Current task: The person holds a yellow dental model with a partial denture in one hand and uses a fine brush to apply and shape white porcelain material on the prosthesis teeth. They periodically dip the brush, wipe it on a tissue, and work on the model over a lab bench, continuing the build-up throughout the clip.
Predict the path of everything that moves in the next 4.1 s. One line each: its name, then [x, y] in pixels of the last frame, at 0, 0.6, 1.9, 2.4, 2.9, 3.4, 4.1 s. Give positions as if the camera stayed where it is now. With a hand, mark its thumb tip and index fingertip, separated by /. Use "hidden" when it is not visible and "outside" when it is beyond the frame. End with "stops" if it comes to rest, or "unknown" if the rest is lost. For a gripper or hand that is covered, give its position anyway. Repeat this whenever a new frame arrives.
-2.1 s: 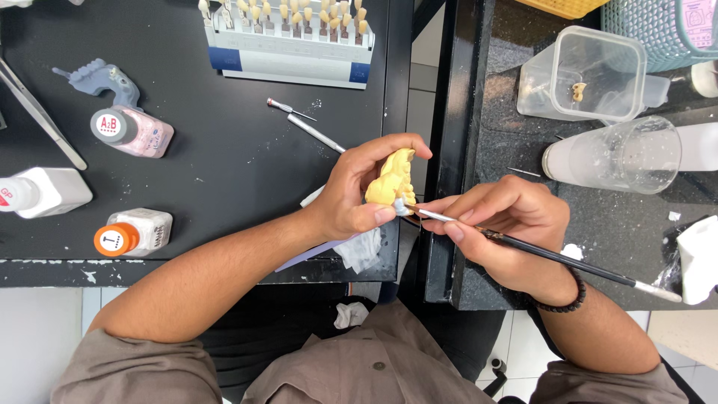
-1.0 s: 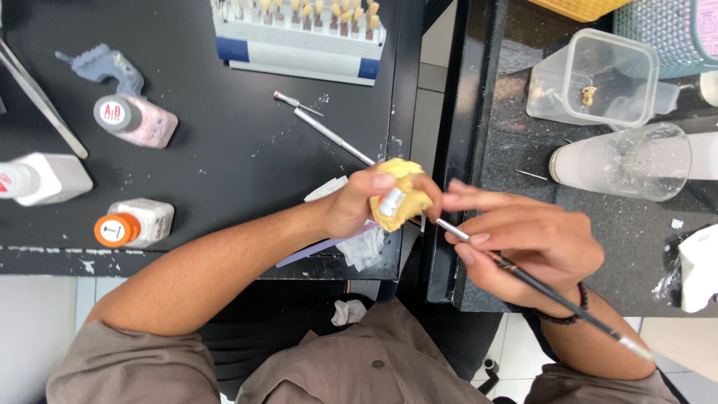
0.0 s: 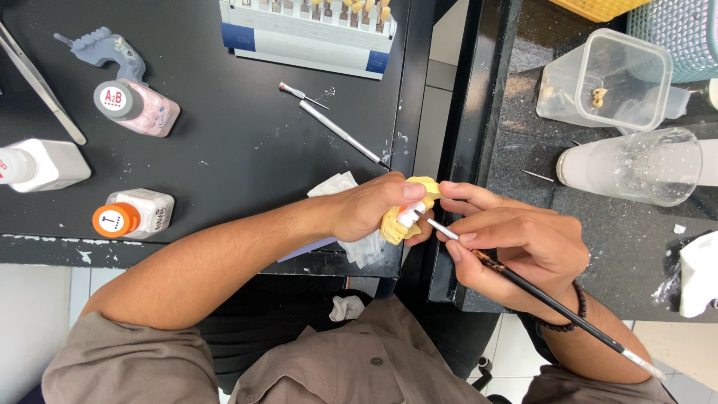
yellow dental model with white teeth: [408, 210] [408, 214] [400, 210] [396, 200] [361, 101] [323, 106] [364, 155]
fine black-handled brush: [538, 294] [539, 304] [516, 303] [498, 277] [634, 219] [610, 250] [576, 292]
left hand: [421, 187]/[416, 232] [425, 197]/[403, 239] [410, 165]/[402, 259] [401, 144]/[429, 227] [323, 56]/[409, 62] [273, 51]/[364, 71] [328, 105]/[435, 97]
right hand: [449, 236]/[469, 231] [454, 244]/[474, 239] [446, 245]/[469, 240] [447, 223]/[462, 215] [576, 188]/[569, 172] [578, 264]/[585, 270] [506, 236]/[570, 256]

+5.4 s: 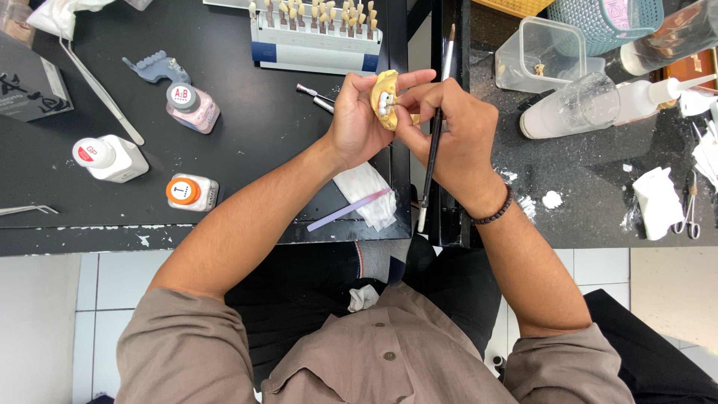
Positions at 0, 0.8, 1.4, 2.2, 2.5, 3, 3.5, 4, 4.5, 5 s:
yellow dental model with white teeth: [389, 100] [393, 92] [434, 104] [446, 106] [446, 109] [449, 105] [447, 111] [447, 112] [446, 111] [453, 108]
fine black-handled brush: [436, 128] [449, 130] [499, 124] [513, 124] [495, 128] [491, 127] [490, 126] [490, 127] [490, 125] [499, 122]
thin metal pin: [394, 101] [397, 93] [441, 114] [442, 128] [437, 120] [449, 113] [435, 119] [432, 120] [435, 119] [444, 113]
left hand: [376, 66]/[445, 66] [374, 58]/[436, 50] [416, 117]/[436, 62] [434, 135]/[434, 70] [433, 125]/[439, 71] [440, 126]/[432, 65] [445, 139]/[453, 72] [448, 141]/[452, 76] [446, 140]/[453, 78] [440, 126]/[434, 37]
right hand: [397, 108]/[426, 114] [400, 118]/[442, 114] [456, 118]/[497, 119] [459, 126]/[506, 117] [441, 122]/[490, 115] [436, 126]/[487, 109] [439, 126]/[488, 112] [438, 130]/[487, 113] [437, 128]/[487, 112] [447, 124]/[496, 113]

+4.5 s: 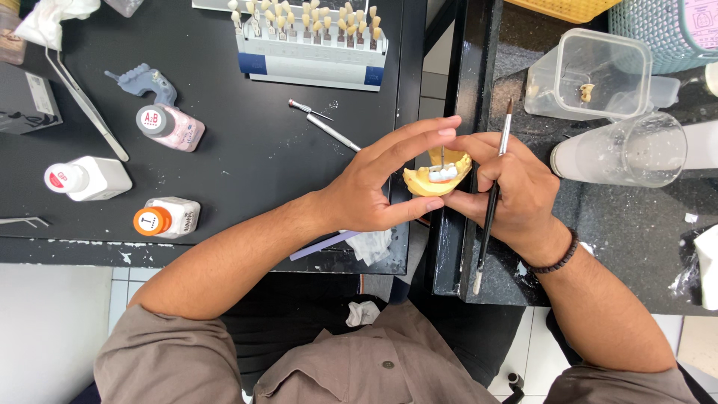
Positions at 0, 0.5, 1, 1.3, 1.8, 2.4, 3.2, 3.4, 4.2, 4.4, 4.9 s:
yellow dental model with white teeth: [438, 173] [450, 166] [503, 169] [510, 174] [500, 164] [487, 176] [460, 181] [449, 180] [435, 188] stops
fine black-handled brush: [494, 195] [508, 193] [565, 204] [572, 208] [556, 203] [546, 214] [514, 208] [504, 208] [491, 209] stops
thin metal pin: [443, 157] [458, 153] [522, 153] [526, 163] hidden hidden [465, 165] [451, 170] [435, 175] stops
left hand: [436, 206]/[445, 139] [425, 195]/[412, 96] [342, 159]/[356, 145] [326, 191]/[321, 183] [315, 262]/[309, 248] [391, 271]/[388, 234] [458, 217]/[457, 122] [447, 207]/[461, 129] [450, 218]/[465, 139] [449, 218]/[466, 149] [446, 224]/[462, 152]
right hand: [429, 187]/[489, 182] [442, 183]/[502, 183] [484, 177]/[562, 195] [496, 180]/[575, 203] [486, 177]/[558, 192] [471, 191]/[544, 199] [447, 192]/[515, 195] [438, 200]/[503, 197] [433, 211]/[489, 197] [431, 209]/[484, 198] [432, 199]/[485, 196]

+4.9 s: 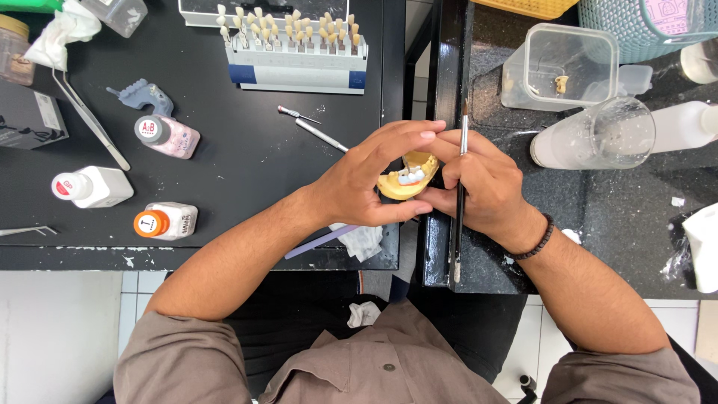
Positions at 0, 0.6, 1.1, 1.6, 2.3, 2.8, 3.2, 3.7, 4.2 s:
yellow dental model with white teeth: [407, 176] [392, 152] [391, 151] [390, 152] [392, 159] [372, 140] [309, 276] outside outside
fine black-handled brush: [461, 193] [510, 213] [471, 217] [491, 196] [474, 201] [680, 278] [597, 370] outside outside
thin metal pin: [405, 165] [391, 142] [392, 140] [387, 144] [388, 156] [366, 141] [331, 283] outside hidden
left hand: [424, 210]/[427, 137] [411, 171]/[408, 109] [411, 169]/[406, 105] [420, 172]/[400, 109] [418, 176]/[404, 126] [399, 146]/[358, 102] [341, 268]/[267, 271] [326, 395]/outside outside
right hand: [409, 188]/[456, 180] [488, 170]/[442, 160] [421, 178]/[427, 165] [459, 137]/[439, 127] [428, 165]/[431, 144] [708, 122]/[649, 114] unknown

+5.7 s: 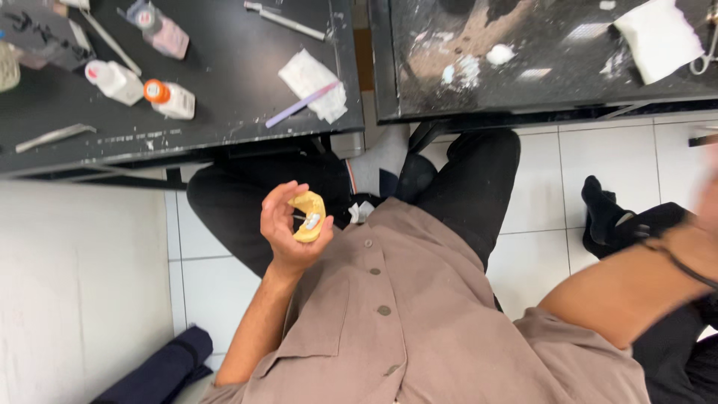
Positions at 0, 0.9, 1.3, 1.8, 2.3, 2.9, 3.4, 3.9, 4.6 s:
yellow dental model with white teeth: [309, 217] [316, 138] [345, 107] [339, 86] [332, 110] [328, 107] [330, 106] [329, 102] [351, 73]
fine black-handled brush: [705, 139] [561, 1] stops
thin metal pin: [301, 218] [311, 157] hidden hidden hidden outside stops
left hand: [331, 216]/[271, 194] [338, 149]/[281, 104] [365, 128]/[326, 63] [369, 111]/[311, 36] [355, 126]/[314, 67] [351, 125]/[283, 63] [354, 126]/[287, 59] [352, 123]/[281, 50] [383, 111]/[313, 8]
right hand: [681, 128]/outside [549, 22]/[576, 3] [397, 54]/[395, 29] [346, 69]/[346, 58] outside outside outside outside [425, 21]/[432, 6]

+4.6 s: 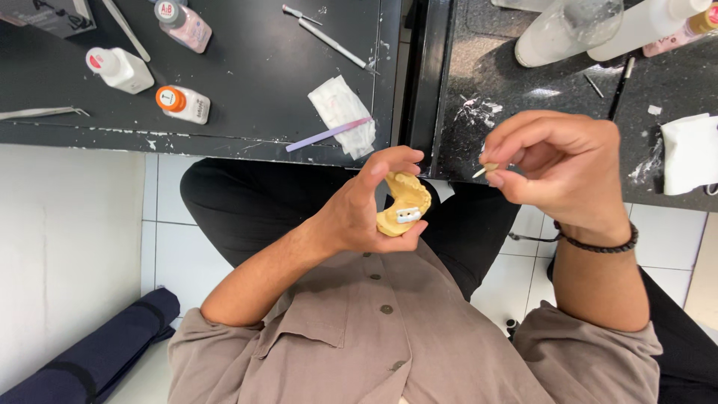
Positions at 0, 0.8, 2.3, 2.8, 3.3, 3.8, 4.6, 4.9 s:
yellow dental model with white teeth: [404, 204] [406, 213] [404, 214] [400, 210] [399, 204] [401, 204] [422, 190] [421, 226]
small beige firing peg: [486, 169] hidden hidden hidden hidden hidden hidden [427, 255]
left hand: [421, 226]/[388, 160] [424, 224]/[414, 205] [420, 228]/[415, 189] [420, 219]/[408, 170] [421, 219]/[407, 189] [421, 220]/[409, 192] [442, 210]/[424, 194] [419, 236]/[415, 254]
right hand: [490, 171]/[502, 162] [432, 230]/[422, 211] [429, 237]/[419, 222] [425, 225]/[414, 208] [447, 200]/[426, 192] [457, 200]/[436, 191] [425, 181]/[450, 163] [421, 230]/[454, 212]

